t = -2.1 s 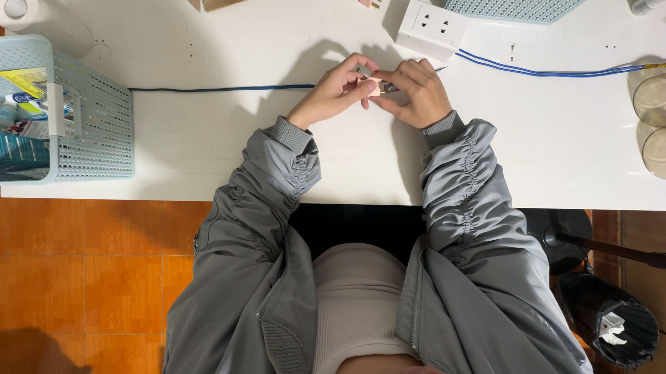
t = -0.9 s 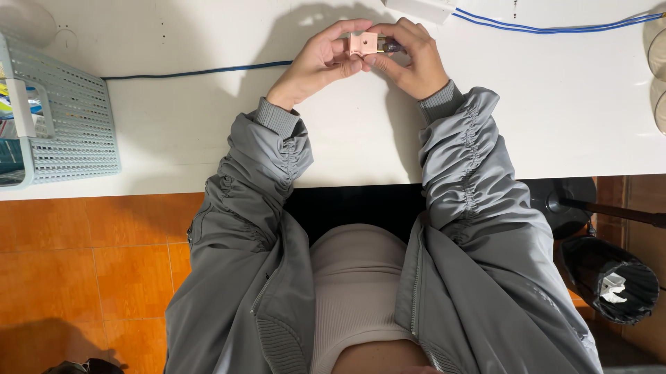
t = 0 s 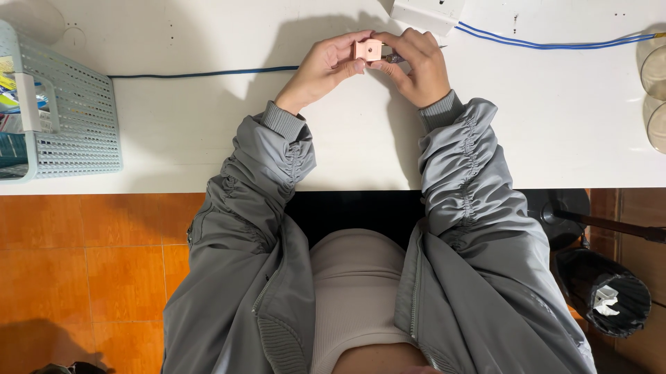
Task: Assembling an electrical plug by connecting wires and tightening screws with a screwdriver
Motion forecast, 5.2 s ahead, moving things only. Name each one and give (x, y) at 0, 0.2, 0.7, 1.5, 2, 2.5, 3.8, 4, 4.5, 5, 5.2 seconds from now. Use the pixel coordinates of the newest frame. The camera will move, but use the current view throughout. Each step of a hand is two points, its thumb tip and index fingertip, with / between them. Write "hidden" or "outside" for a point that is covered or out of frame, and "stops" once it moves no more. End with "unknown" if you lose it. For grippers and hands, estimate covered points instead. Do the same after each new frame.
pink two-pin plug: (368, 50) (367, 51) (367, 52) (333, 13) (332, 3) (349, 13) (367, 31) (348, 12) outside (340, 5) (339, 6)
clear-handled screwdriver: (398, 56) (397, 59) (396, 58) (380, 56) (370, 50) (384, 41) (405, 22) (408, 18) (397, 29) (393, 32) (388, 33)
left hand: (366, 63)/(373, 31) (370, 64)/(373, 33) (362, 51)/(373, 28) (331, 27)/(328, 6) (330, 19)/(327, 7) (343, 24)/(346, 9) (356, 40)/(366, 25) (340, 25)/(349, 11) (319, 11)/(327, 2) (329, 17)/(338, 5) (329, 18)/(337, 6)
right hand: (374, 63)/(378, 36) (375, 64)/(376, 38) (368, 66)/(377, 44) (349, 63)/(361, 40) (345, 51)/(349, 47) (355, 40)/(362, 36) (364, 40)/(395, 7) (401, 21)/(396, 2) (393, 31)/(408, 24) (384, 36)/(389, 24) (383, 34)/(387, 26)

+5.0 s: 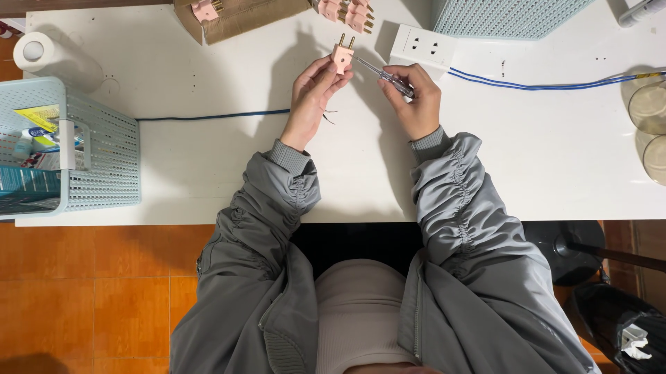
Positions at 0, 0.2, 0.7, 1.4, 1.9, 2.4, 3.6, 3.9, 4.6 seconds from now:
clear-handled screwdriver: (389, 78) (385, 79) (382, 80) (381, 79) (382, 79) (382, 79) (379, 82) (379, 79) (368, 86)
left hand: (333, 67)/(341, 57) (333, 68)/(339, 57) (335, 69)/(341, 58) (347, 76)/(347, 70) (349, 77)/(347, 72) (347, 76)/(346, 72) (350, 77)/(344, 67) (350, 75)/(345, 67) (338, 75)/(338, 69)
right hand: (381, 81)/(386, 72) (381, 80)/(384, 73) (379, 83)/(380, 75) (377, 85)/(389, 78) (379, 82)/(388, 79) (379, 84)/(385, 77) (375, 87)/(385, 77) (378, 84)/(383, 80) (373, 89)/(371, 99)

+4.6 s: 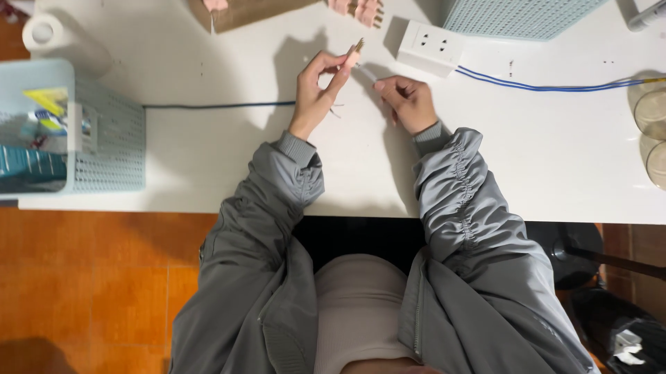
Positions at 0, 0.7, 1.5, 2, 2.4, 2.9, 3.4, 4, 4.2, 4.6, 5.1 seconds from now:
pink two-pin plug: (353, 56) (320, 51) hidden hidden hidden outside stops
clear-handled screwdriver: (375, 80) hidden hidden hidden hidden hidden (413, 93) (413, 93) (413, 93) hidden hidden
left hand: (345, 67)/(345, 62) (304, 55)/(308, 41) (243, 43)/(236, 23) (246, 41)/(237, 21) (250, 42)/(242, 22) (336, 102)/(325, 90) (339, 93)/(334, 97) (351, 89)/(346, 90) (354, 90)/(350, 91) (357, 90)/(349, 94) (354, 84)/(348, 92)
right hand: (378, 84)/(377, 93) (311, 40)/(312, 27) unknown

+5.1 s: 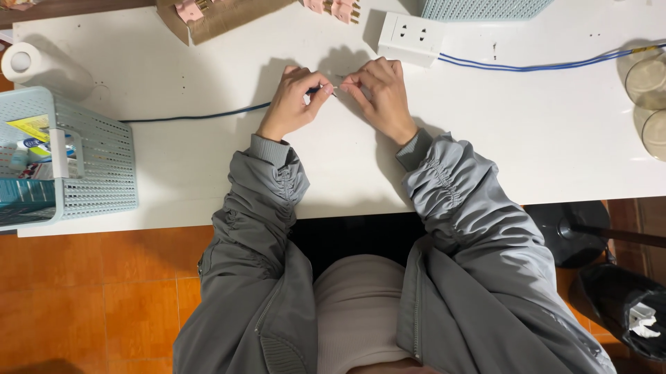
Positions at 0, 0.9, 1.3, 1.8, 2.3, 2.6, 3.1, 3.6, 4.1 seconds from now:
clear-handled screwdriver: hidden (394, 46) (399, 44) (406, 34) (406, 41) (404, 50) (372, 72) (362, 74) (361, 86)
dark blue wire with stripped ends: (221, 114) (215, 99) stops
pink two-pin plug: (342, 14) (342, 14) (349, 21) (352, 29) (348, 80) (353, 94) (350, 96) (354, 98) (353, 102)
left hand: (329, 87)/(325, 95) (340, 28)/outside (345, 26)/(351, 10) (348, 34)/(357, 20) (349, 86)/(348, 76) (353, 102)/(354, 95) (353, 108)/(352, 82) (355, 106)/(350, 85) (359, 110)/(353, 90)
right hand: (343, 87)/(345, 83) (394, 51)/(398, 50) (397, 48)/(401, 46) (406, 42)/(407, 42) (402, 43)/(412, 37) (404, 43)/(412, 25) (375, 72)/(377, 62) (354, 81)/(360, 57) (352, 90)/(355, 76)

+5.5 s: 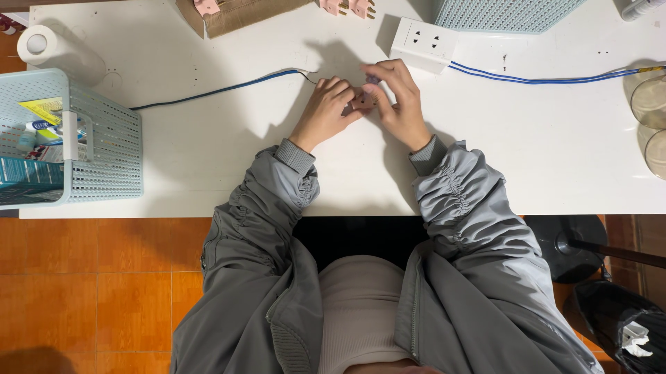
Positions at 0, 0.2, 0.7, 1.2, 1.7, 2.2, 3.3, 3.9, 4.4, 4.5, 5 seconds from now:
clear-handled screwdriver: (371, 81) (373, 79) (377, 79) (374, 80) (374, 78) (372, 82) (373, 79) (373, 80) (378, 77) (384, 75) (408, 73)
left hand: (364, 111)/(353, 104) (366, 111)/(356, 102) (364, 109)/(356, 101) (362, 112)/(356, 102) (365, 116)/(360, 100) (366, 115)/(360, 99) (366, 115)/(359, 100) (366, 115)/(359, 101) (364, 114)/(357, 103) (364, 111)/(361, 99) (362, 89)/(366, 87)
right hand: (366, 85)/(363, 71) (368, 83)/(365, 64) (367, 84)/(369, 61) (365, 85)/(365, 69) (371, 84)/(370, 58) (367, 86)/(368, 62) (368, 86)/(366, 62) (366, 86)/(366, 62) (375, 82)/(372, 58) (386, 76)/(383, 53) (397, 69)/(410, 38)

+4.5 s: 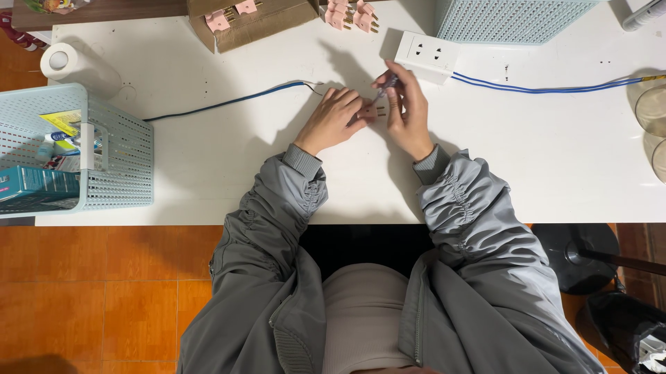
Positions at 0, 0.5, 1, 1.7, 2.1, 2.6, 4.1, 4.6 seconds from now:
clear-handled screwdriver: (386, 86) (410, 84) (400, 117) (379, 105) (391, 105) (393, 119) (407, 84) (436, 58)
pink two-pin plug: (367, 111) (371, 111) (326, 74) (322, 71) (344, 93) (362, 117) stops
left hand: (368, 120)/(365, 109) (365, 100)/(369, 97) (315, 67)/(318, 68) (308, 63)/(314, 60) (336, 79)/(338, 72) (357, 106)/(362, 96) (368, 127)/(366, 118) (359, 101)/(356, 87)
right hand: (389, 87)/(385, 65) (399, 80)/(412, 51) (371, 117)/(368, 116) (361, 108)/(347, 97) (361, 105)/(362, 79) (363, 126)/(369, 110) (393, 103)/(396, 75) (415, 66)/(417, 52)

